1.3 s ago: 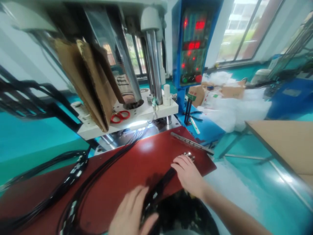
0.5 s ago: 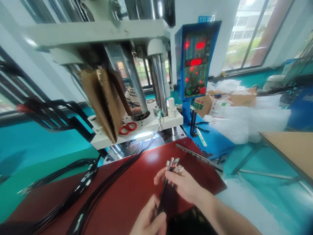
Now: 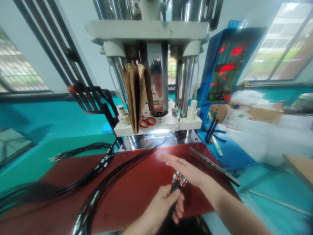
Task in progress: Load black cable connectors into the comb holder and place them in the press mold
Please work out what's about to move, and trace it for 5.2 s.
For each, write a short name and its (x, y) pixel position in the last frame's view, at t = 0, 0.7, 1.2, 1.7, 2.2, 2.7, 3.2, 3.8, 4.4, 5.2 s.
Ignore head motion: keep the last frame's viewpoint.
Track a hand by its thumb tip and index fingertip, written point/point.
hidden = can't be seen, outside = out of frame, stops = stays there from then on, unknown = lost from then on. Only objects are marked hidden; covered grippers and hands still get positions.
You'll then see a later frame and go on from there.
black cable bundle with metal connectors: (173, 196) (165, 193) (164, 199) (169, 204) (168, 203) (169, 204) (164, 204) (167, 206) (165, 207) (164, 206)
metal comb holder bar: (214, 166) (210, 163) (201, 165) (179, 170) (178, 170) (179, 172) (180, 172) (180, 173) (180, 173) (178, 175)
left hand: (180, 185)/(183, 195) (172, 173)/(170, 179) (176, 177)/(172, 181) (183, 185)/(181, 189) (179, 180)/(179, 188) (180, 181)/(178, 186) (170, 171)/(170, 176) (178, 178)/(174, 182) (167, 168)/(166, 175) (165, 170)/(163, 174)
right hand: (171, 166)/(161, 158) (211, 171)/(206, 161) (204, 177)/(204, 178) (184, 172)/(183, 184) (183, 174)/(177, 175) (183, 175)/(178, 171) (183, 175)/(179, 170) (182, 175)/(180, 168) (182, 175)/(180, 167) (180, 177)/(177, 170)

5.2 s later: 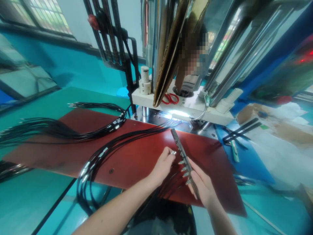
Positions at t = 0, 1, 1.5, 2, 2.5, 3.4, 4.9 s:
black cable bundle with metal connectors: (165, 186) (161, 186) (162, 185) (161, 184) (160, 186) (160, 185) (167, 167)
metal comb holder bar: (185, 163) (174, 163) (181, 165) (178, 162) (175, 160) (175, 162) (181, 155)
black cable bundle with white labels: (112, 144) (112, 144) (112, 144) (112, 144) (112, 144) (112, 144) (123, 140)
left hand: (176, 155)/(173, 158) (177, 155)/(172, 161) (167, 144)/(166, 150) (172, 149)/(172, 156) (174, 152)/(168, 157) (166, 148)/(163, 150) (165, 131)/(161, 129)
right hand: (192, 169)/(187, 159) (187, 171)/(183, 159) (193, 169)/(187, 158) (191, 171)/(185, 160) (190, 170)/(184, 160) (191, 170)/(185, 159) (189, 173)/(188, 165)

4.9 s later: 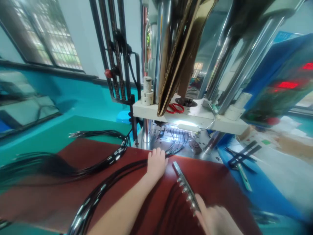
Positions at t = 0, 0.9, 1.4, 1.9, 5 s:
black cable bundle with metal connectors: (172, 206) (168, 182) (168, 182) hidden hidden
metal comb holder bar: (188, 193) (181, 179) stops
black cable bundle with white labels: (122, 172) (129, 169) (128, 169) (137, 180) hidden
left hand: (167, 158)/(163, 156) (164, 158)/(166, 157) (165, 156)/(167, 154) (185, 186)/(188, 179) unknown
right hand: (199, 211)/(196, 200) (187, 118)/(185, 117) unknown

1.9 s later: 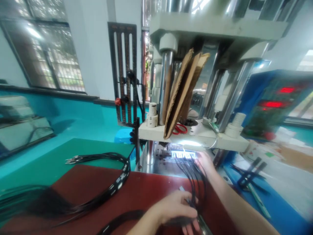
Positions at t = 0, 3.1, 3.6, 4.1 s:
metal comb holder bar: (200, 221) (200, 221) (200, 221) outside
black cable bundle with white labels: (144, 215) hidden outside outside
second metal comb holder bar: (183, 152) hidden hidden (223, 209)

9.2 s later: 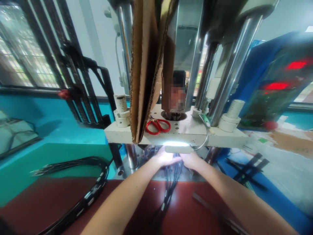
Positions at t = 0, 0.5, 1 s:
left hand: (181, 157)/(180, 149) (164, 157)/(164, 146) (170, 159)/(170, 150)

